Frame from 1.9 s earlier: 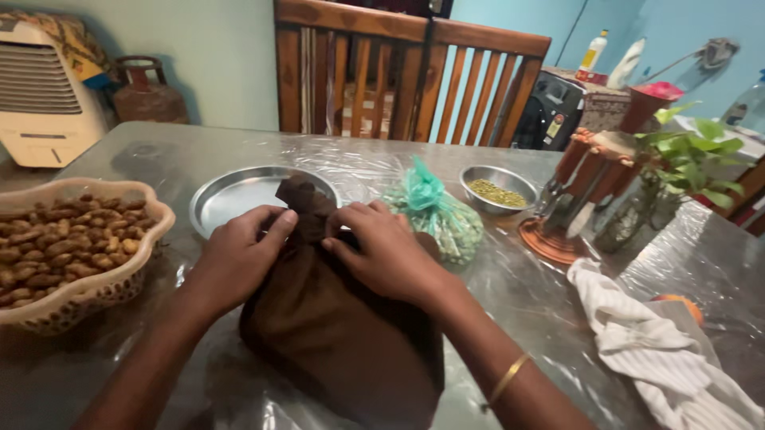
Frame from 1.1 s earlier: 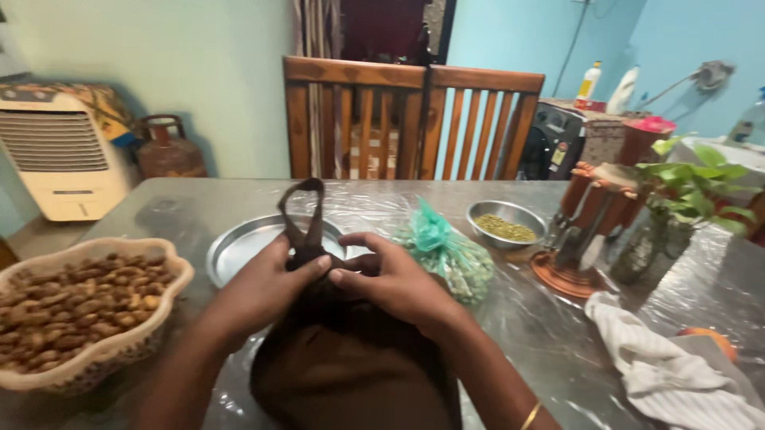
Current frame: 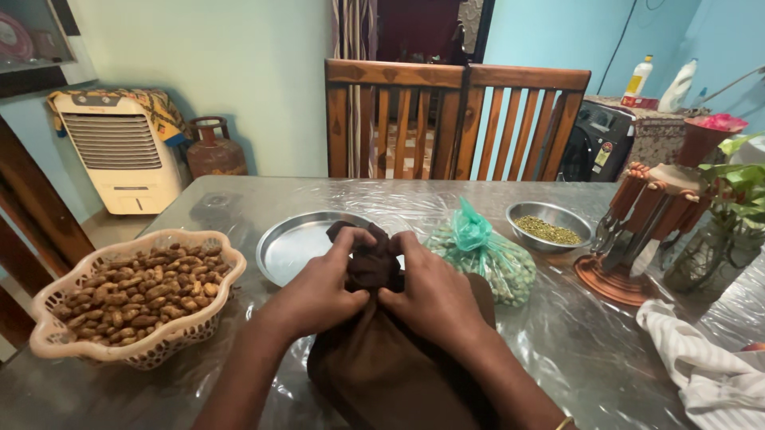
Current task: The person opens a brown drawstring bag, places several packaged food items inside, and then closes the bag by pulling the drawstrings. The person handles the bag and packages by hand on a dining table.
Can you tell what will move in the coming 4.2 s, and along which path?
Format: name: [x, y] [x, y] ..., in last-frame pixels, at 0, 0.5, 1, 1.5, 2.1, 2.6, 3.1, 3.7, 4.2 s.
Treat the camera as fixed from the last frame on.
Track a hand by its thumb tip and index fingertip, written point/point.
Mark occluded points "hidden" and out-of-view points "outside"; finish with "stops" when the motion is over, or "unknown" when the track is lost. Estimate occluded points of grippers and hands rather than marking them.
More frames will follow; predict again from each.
left hand: [364, 291]/[364, 246] [369, 253]/[373, 237] [379, 257]/[377, 253] [358, 274]/[364, 238] [361, 265]/[362, 244] [368, 264]/[376, 236] [369, 259]/[366, 252] [364, 257]/[366, 251] [360, 249]/[361, 231]
right hand: [384, 296]/[401, 252] [392, 278]/[390, 242] [407, 277]/[394, 244] [404, 282]/[387, 245] [398, 287]/[382, 250] [412, 281]/[397, 241] [403, 277]/[399, 251] [399, 280]/[396, 257] [396, 290]/[397, 252]

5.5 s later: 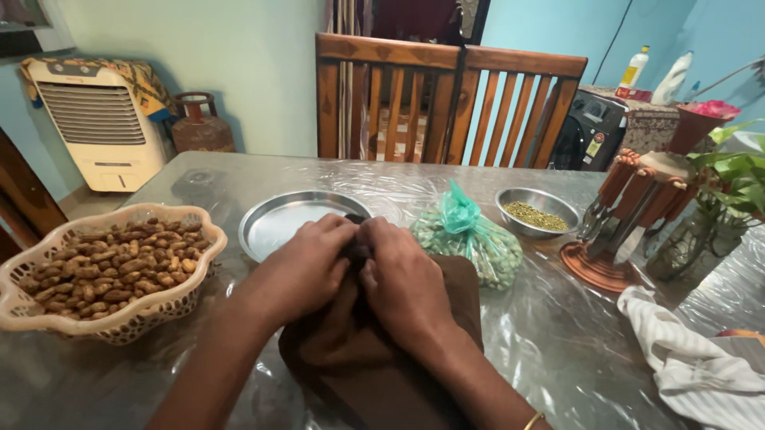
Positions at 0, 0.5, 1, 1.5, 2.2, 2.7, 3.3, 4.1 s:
brown cloth bag: [377, 340] [374, 352] [374, 350] [370, 336] [364, 323] [364, 319] stops
left hand: [343, 260]/[360, 232] [345, 265]/[344, 242] [354, 247]/[350, 249] [327, 262]/[332, 255] [325, 263]/[327, 239] [325, 236]/[324, 205] [333, 238]/[349, 221] [328, 227]/[321, 222]
right hand: [368, 264]/[369, 238] [370, 268]/[368, 241] [366, 256]/[364, 241] [351, 251]/[377, 248] [358, 257]/[365, 232] [357, 250]/[361, 202] [358, 252]/[372, 218] [361, 254]/[359, 237]

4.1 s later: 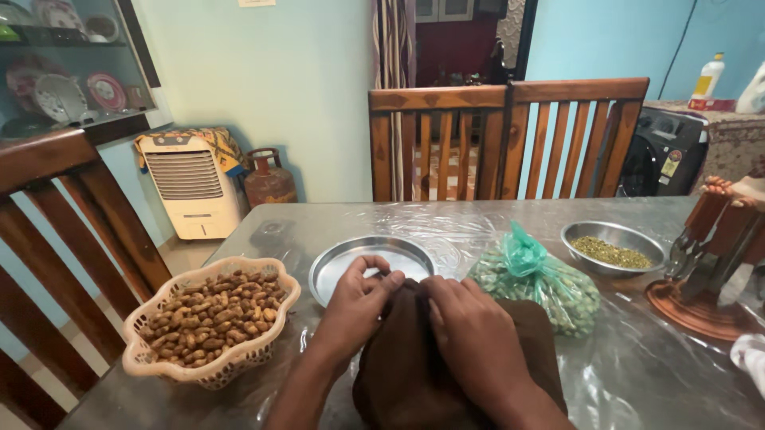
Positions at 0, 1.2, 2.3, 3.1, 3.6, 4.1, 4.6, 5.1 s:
brown cloth bag: [436, 370] [445, 368] [448, 376] [447, 376] [445, 370] [446, 373] [457, 376] [452, 348]
left hand: [398, 278]/[390, 272] [413, 303]/[407, 287] [415, 303]/[409, 301] [423, 317]/[414, 303] [390, 321]/[382, 325] [402, 321]/[392, 335] [411, 364]/[410, 377] [290, 209]/[315, 208]
right hand: [432, 306]/[430, 289] [436, 292]/[444, 287] [447, 286]/[449, 279] [459, 275]/[464, 279] [451, 282]/[457, 277] [450, 283]/[455, 278] [449, 285]/[452, 280] [480, 253]/[471, 256]

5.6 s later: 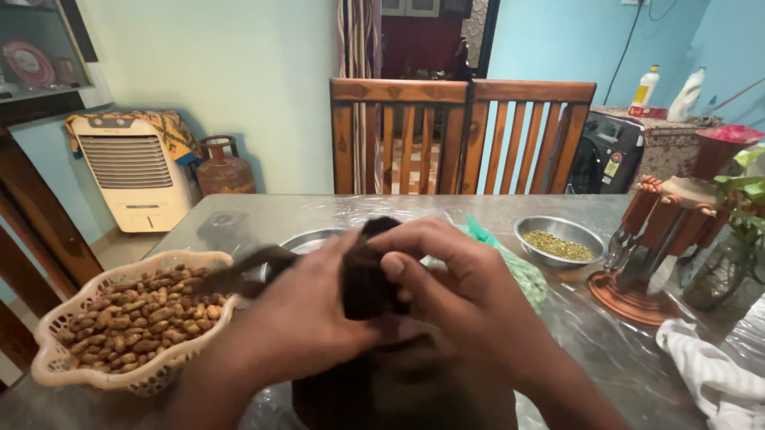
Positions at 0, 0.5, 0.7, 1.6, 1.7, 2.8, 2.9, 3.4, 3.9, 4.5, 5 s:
brown cloth bag: [400, 352] [369, 334] [373, 343] [373, 335] [367, 334] [411, 266] [408, 268] [458, 227] [662, 206] [628, 227] [513, 217]
left hand: [381, 282]/[355, 268] [242, 205]/[237, 194] [229, 206]/[181, 179] [474, 412]/[471, 406] [462, 412]/[461, 416] [446, 2]/[446, 7] outside outside [369, 250]/[366, 227] [438, 370]/[425, 312] [356, 262]/[370, 232]
right hand: [391, 265]/[376, 253] [475, 280]/[510, 324] [469, 293]/[503, 352] [472, 222]/[476, 271] [476, 214]/[463, 262] [485, 180]/[427, 192] [455, 198]/[455, 191] [486, 166]/[469, 131] [731, 136]/[693, 108] [729, 161]/[710, 133] [636, 155]/[608, 136]

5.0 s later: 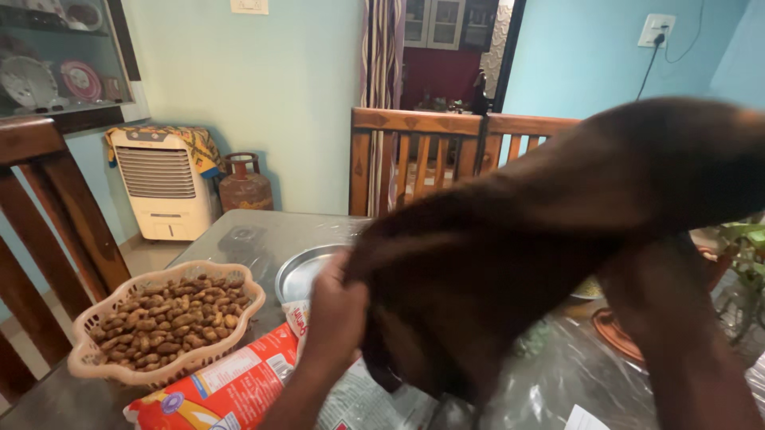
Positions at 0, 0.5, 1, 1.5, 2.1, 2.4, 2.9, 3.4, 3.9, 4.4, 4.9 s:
brown cloth bag: [514, 245] [310, 296] [319, 308] [323, 311] [322, 312] [326, 301] [334, 327] [361, 270] [341, 326] [345, 330] [377, 339]
small white rounded sachet: [482, 371] [488, 364] [494, 358] [534, 358] [585, 358] stops
white paper slip: [586, 420] [586, 420] [586, 420] outside [573, 375] stops
left hand: [367, 279]/[380, 253] [278, 280]/[249, 226] [281, 295]/[283, 285] [310, 322]/[314, 300] [307, 300]/[294, 263] [321, 213]/[307, 218] [289, 236]/[272, 206] [321, 220]/[313, 199] [284, 291]/[269, 299] [331, 254]/[326, 266] [358, 298]/[370, 297]
right hand: [627, 194]/[602, 175] [465, 399]/[454, 361] [488, 376]/[488, 360] outside/[558, 393] [545, 333]/[559, 287] [321, 360]/[380, 238] [386, 293]/[369, 269] [418, 292]/[417, 240] [407, 351]/[372, 275] [387, 320]/[377, 274] [465, 258]/[451, 261]

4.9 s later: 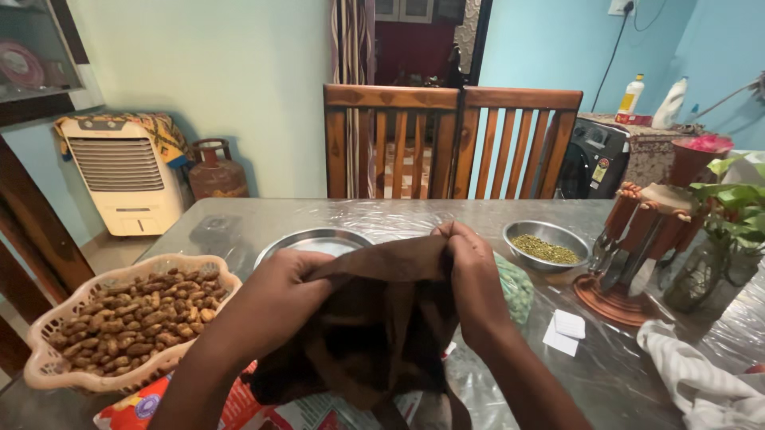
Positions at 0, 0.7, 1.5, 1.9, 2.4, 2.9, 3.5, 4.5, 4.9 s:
brown cloth bag: [365, 322] [338, 333] [373, 288] [381, 288] [379, 285] [370, 296] [385, 265] [382, 301] [382, 279]
left hand: [343, 281]/[356, 280] [285, 258]/[304, 262] [275, 281]/[255, 213] [290, 265]/[312, 263] [293, 251]/[288, 243] [278, 276]/[261, 295] [268, 231]/[286, 232] [301, 252]/[306, 254] [263, 253]/[294, 248]
right hand: [452, 236]/[437, 240] [421, 262]/[431, 277] [445, 266]/[451, 234] [477, 232]/[463, 253] [485, 211]/[473, 200] [474, 261]/[478, 243] [510, 226]/[497, 226] [461, 264]/[457, 255] [486, 235]/[471, 227]

